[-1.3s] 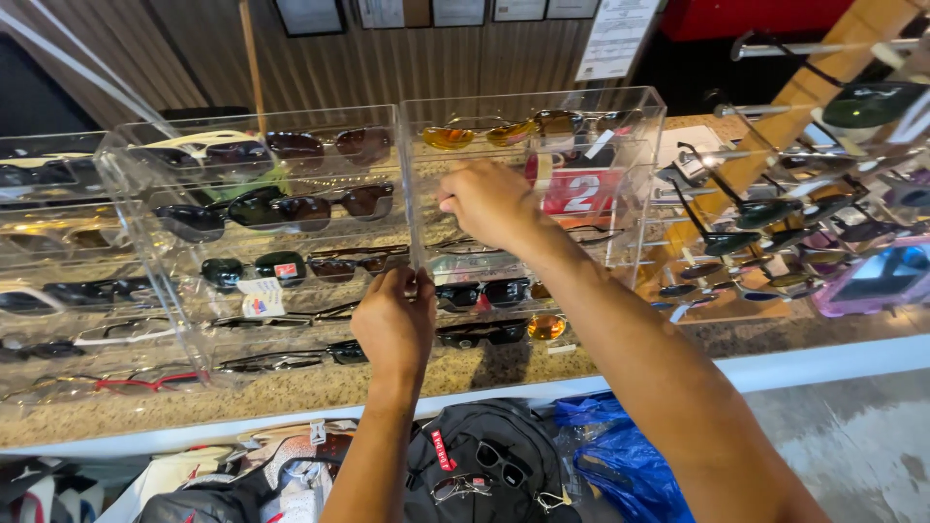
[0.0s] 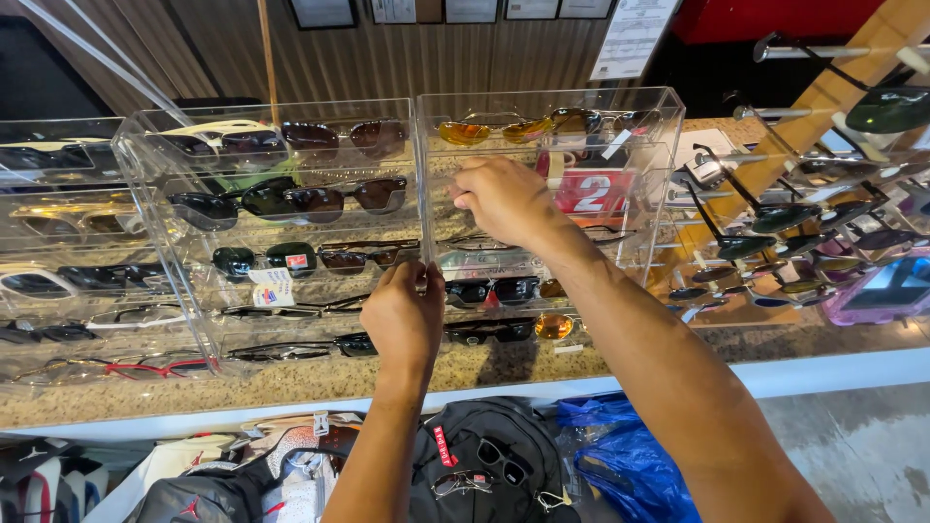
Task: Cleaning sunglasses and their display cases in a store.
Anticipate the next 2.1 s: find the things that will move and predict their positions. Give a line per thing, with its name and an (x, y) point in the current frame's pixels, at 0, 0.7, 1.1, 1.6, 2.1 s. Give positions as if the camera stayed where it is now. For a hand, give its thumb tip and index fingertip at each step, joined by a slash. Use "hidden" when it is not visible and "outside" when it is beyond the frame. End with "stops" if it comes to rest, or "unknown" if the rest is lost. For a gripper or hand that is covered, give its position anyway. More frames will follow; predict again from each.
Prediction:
thin-framed dark sunglasses: hidden hidden hidden (531, 195) (517, 209)
right hand: (461, 202)/(468, 205) (460, 202)/(464, 205) (461, 198)/(464, 203) (452, 195)/(455, 198) (447, 194)/(444, 202)

